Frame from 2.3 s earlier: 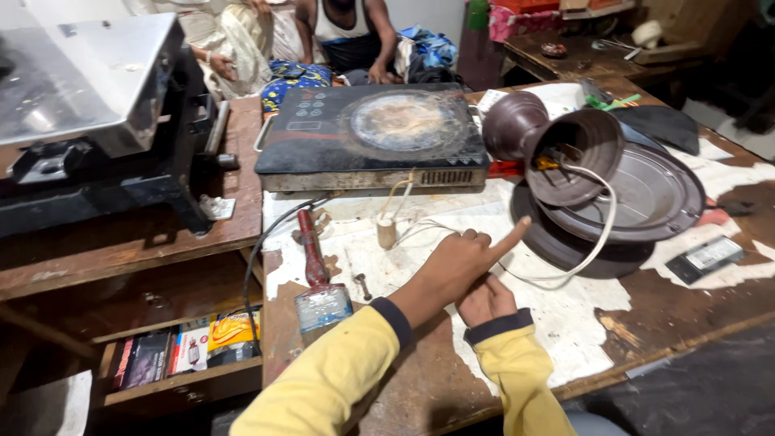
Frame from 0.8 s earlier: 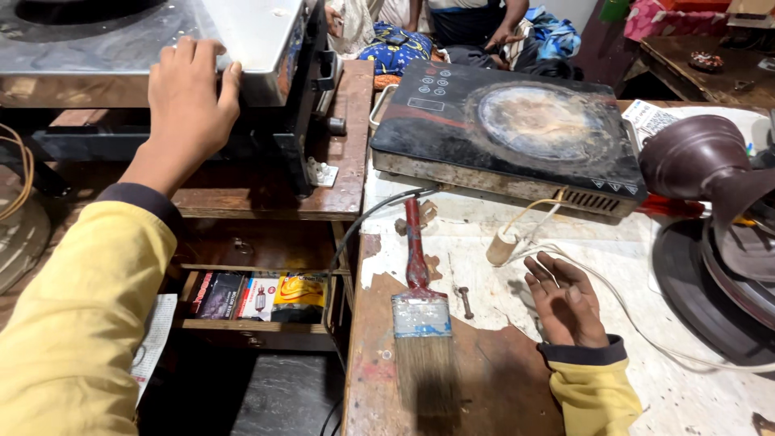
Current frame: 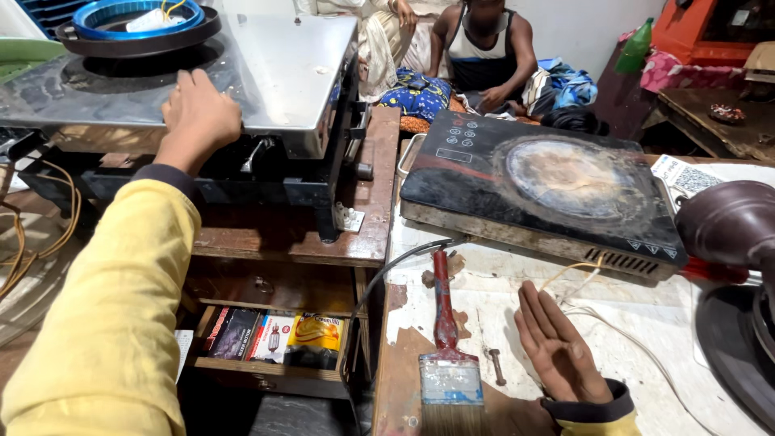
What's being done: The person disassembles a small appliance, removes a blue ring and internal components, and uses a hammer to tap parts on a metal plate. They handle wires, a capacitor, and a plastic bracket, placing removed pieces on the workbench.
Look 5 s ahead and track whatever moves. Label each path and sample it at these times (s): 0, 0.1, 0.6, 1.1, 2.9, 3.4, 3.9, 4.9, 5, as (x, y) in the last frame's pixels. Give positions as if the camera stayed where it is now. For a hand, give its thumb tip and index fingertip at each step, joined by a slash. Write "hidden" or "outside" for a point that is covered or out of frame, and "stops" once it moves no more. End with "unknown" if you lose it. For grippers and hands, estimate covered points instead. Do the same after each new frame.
blue ring: (138, 18) (138, 18) (138, 18) (138, 18) (263, 69) (323, 166) (616, 435) (620, 381) (622, 381)
round dark metal fan cover with small parts: (139, 34) (139, 34) (139, 34) (139, 34) (266, 82) (318, 179) (577, 424) (592, 376) (592, 375)
left hand: (226, 101)/(198, 77) (226, 99)/(188, 63) (217, 89)/(178, 27) (224, 80)/(173, 25) (248, 135)/(259, 99) (300, 241)/(342, 187) outside outside/(599, 417) outside/(587, 407)
right hand: (574, 341)/(541, 294) (573, 341)/(541, 296) (598, 350)/(559, 317) (628, 345)/(569, 323) (670, 420)/(612, 361) (681, 419)/(628, 355) outside (666, 424)/(657, 385) (663, 422)/(660, 380)

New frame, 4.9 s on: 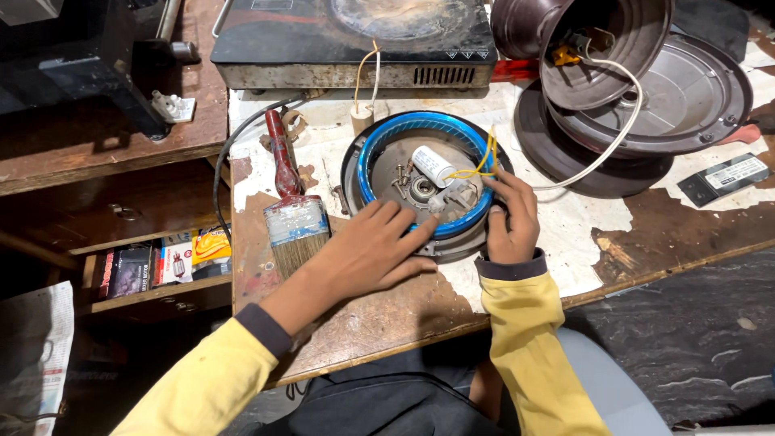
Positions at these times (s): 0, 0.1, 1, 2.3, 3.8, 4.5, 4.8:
left hand: (432, 269)/(433, 216) (425, 261)/(422, 211) (459, 237)/(437, 193) (387, 164)/(378, 133) (379, 164)/(369, 117) (372, 154)/(358, 112) (374, 156)/(360, 112)
right hand: (497, 210)/(488, 182) (497, 211)/(491, 178) (505, 212)/(497, 178) (471, 201)/(500, 186) (482, 198)/(489, 200) stops

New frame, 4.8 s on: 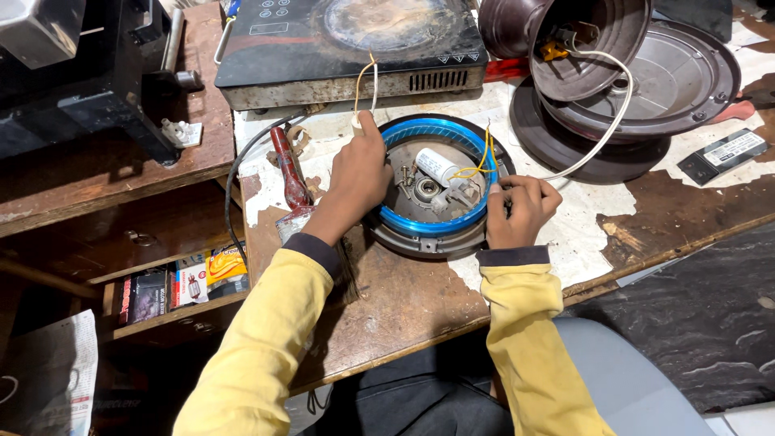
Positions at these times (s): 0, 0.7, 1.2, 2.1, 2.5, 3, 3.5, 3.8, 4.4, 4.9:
blue ring: (434, 174) (438, 179) (437, 179) (436, 174) (473, 147) (446, 229) (462, 226) (441, 190) (418, 226) (395, 200)
left hand: (380, 165)/(364, 123) (383, 165)/(369, 125) (386, 167)/(374, 124) (381, 151)/(358, 99) (423, 113)/(391, 68) (359, 195)/(363, 178) (398, 209)/(398, 176) (383, 165)/(381, 117) (354, 189)/(336, 154) (342, 157)/(311, 128)
right hand: (490, 192)/(493, 199) (496, 191)/(499, 205) (503, 191)/(500, 202) (503, 186)/(501, 201) (499, 193)/(510, 191) (468, 246)/(485, 207) (501, 235)/(517, 209) (493, 208)/(511, 170) (459, 259)/(479, 217) (425, 184)/(427, 137)

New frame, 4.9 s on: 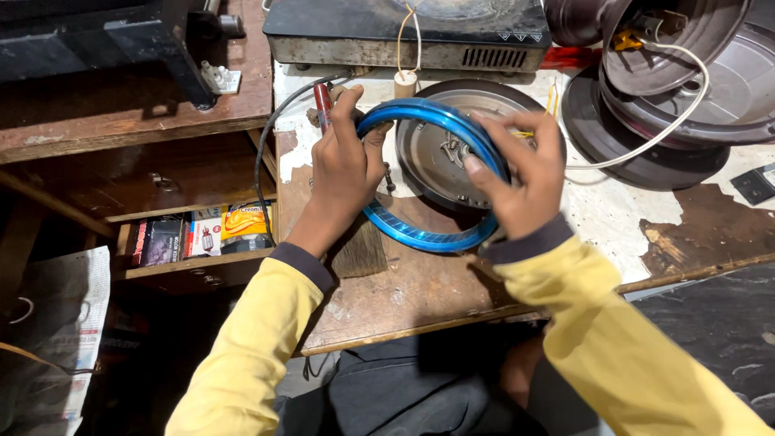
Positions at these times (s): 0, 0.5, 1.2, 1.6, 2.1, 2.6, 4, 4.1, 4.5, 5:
blue ring: (431, 176) (427, 175) (423, 182) (423, 183) (433, 177) (408, 180) (409, 169) (404, 171) (423, 168) (432, 168)
red-handled paintbrush: (345, 206) (345, 206) (345, 177) (341, 169) (248, 147) (294, 251) (318, 232) (350, 264) (326, 249) (351, 294)
left hand: (381, 125)/(357, 88) (380, 130)/(357, 92) (361, 174)/(323, 144) (350, 156)/(321, 142) (293, 183)/(266, 157) (345, 256)/(329, 214) (341, 220)/(315, 167) (363, 267)/(353, 207) (342, 252)/(319, 197) (365, 291)/(364, 239)
right hand: (466, 163)/(477, 114) (448, 116)/(444, 93) (448, 126)/(446, 103) (441, 126)/(439, 103) (458, 121)/(460, 99) (403, 128)/(412, 100) (413, 108)/(416, 90) (401, 112)/(406, 91) (440, 103)/(439, 91) (460, 103)/(457, 92)

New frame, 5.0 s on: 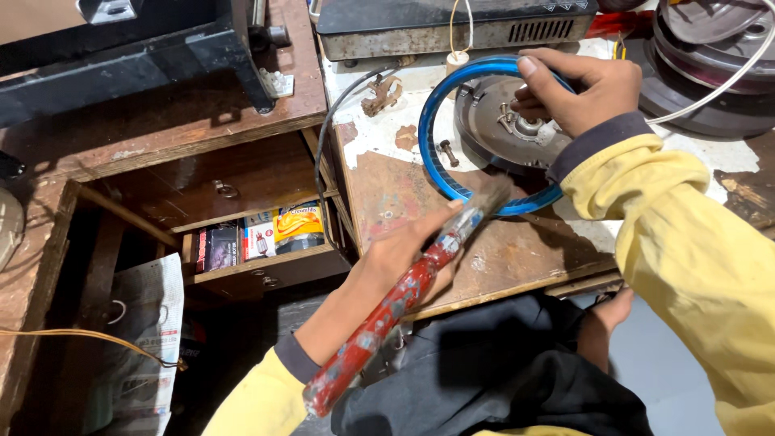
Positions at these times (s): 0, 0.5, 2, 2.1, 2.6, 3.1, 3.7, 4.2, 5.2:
blue ring: (499, 136) (486, 141) (485, 141) (482, 143) (480, 143) (474, 137) (471, 136) (467, 142) (468, 145)
red-handled paintbrush: (430, 266) (393, 226) (426, 252) (437, 263) (402, 222) (403, 216) (453, 225) (428, 230) (470, 227)
left hand: (446, 260)/(446, 206) (439, 206)/(402, 158) (452, 232)/(421, 172) (465, 245)/(447, 178) (431, 220)/(413, 159) (438, 202)/(417, 154) (505, 214)/(463, 139) (447, 206)/(426, 150) (487, 216)/(476, 156)
right hand: (527, 66)/(520, 58) (528, 57)/(511, 86) (531, 54)/(532, 96) (529, 48)/(532, 89) (520, 50)/(525, 91) (501, 44)/(514, 85) (496, 46)/(503, 83) (483, 55)/(492, 89) (488, 60)/(495, 86)

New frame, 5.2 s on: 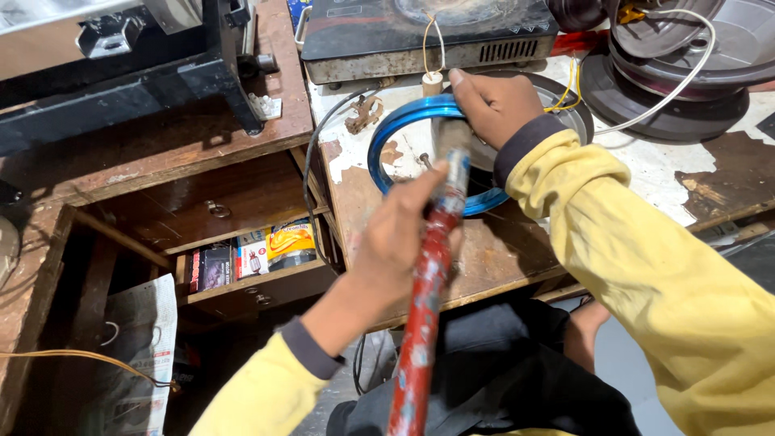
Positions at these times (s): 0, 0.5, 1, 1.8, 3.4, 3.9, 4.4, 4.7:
blue ring: (443, 156) (440, 157) (440, 157) (433, 162) hidden (436, 8) (430, 3) (445, 9)
round dark metal fan cover with small parts: (511, 127) (511, 127) (511, 127) (511, 127) (473, 161) stops
red-handled paintbrush: (438, 230) (382, 247) (376, 239) (382, 245) stops
left hand: (457, 220)/(438, 164) (424, 238)/(389, 170) (389, 219)/(370, 197) (393, 169)/(345, 120) unknown
right hand: (455, 78)/(466, 101) (459, 75)/(459, 104) (461, 75)/(457, 111) (461, 86)/(452, 116) (515, 215)/(498, 195) (517, 209)/(520, 176) stops

